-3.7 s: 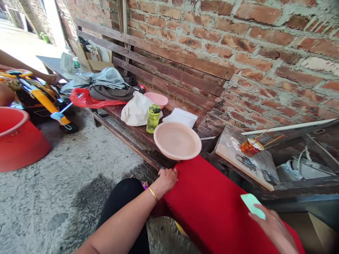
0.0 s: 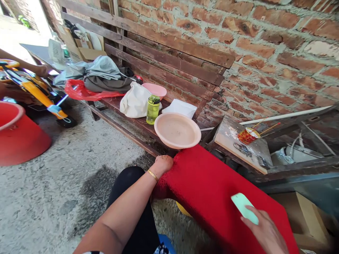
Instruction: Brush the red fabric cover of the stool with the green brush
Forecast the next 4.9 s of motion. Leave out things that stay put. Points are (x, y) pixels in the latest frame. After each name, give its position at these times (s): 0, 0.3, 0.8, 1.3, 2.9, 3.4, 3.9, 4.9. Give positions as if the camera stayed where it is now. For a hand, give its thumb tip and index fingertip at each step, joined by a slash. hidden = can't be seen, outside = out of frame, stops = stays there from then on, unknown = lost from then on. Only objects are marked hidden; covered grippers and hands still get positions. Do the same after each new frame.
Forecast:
light green scrub brush: (245, 208) (182, 169) (253, 224) (233, 205) (174, 181) (189, 185) (204, 190) outside
right hand: (246, 216)/(244, 209) (185, 179)/(183, 170) (255, 232)/(252, 222) (234, 214)/(232, 207) (179, 191)/(175, 183) unknown

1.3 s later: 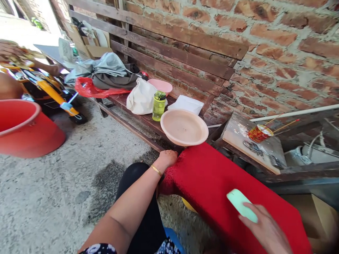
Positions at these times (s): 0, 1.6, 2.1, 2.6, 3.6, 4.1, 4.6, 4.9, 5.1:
light green scrub brush: (242, 205) (181, 178) (196, 183) (211, 189) outside outside outside outside outside
left hand: (174, 157)/(175, 157) (176, 157)/(177, 157) (179, 159)/(180, 159) (175, 156)/(176, 156) (176, 159)/(176, 159) (179, 161)/(175, 155) stops
right hand: (243, 214)/(240, 207) (185, 188)/(182, 180) unknown

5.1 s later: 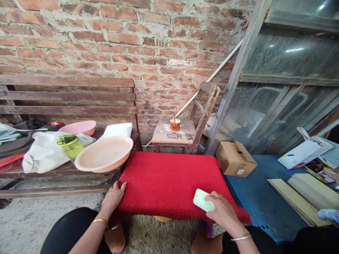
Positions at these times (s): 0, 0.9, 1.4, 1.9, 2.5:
light green scrub brush: (204, 200) (241, 203) (234, 193) (231, 188) (209, 192)
right hand: (215, 214)/(206, 202) (244, 212)/(240, 203) (236, 193)/(235, 192) (233, 187)/(232, 187) (214, 201)/(210, 193)

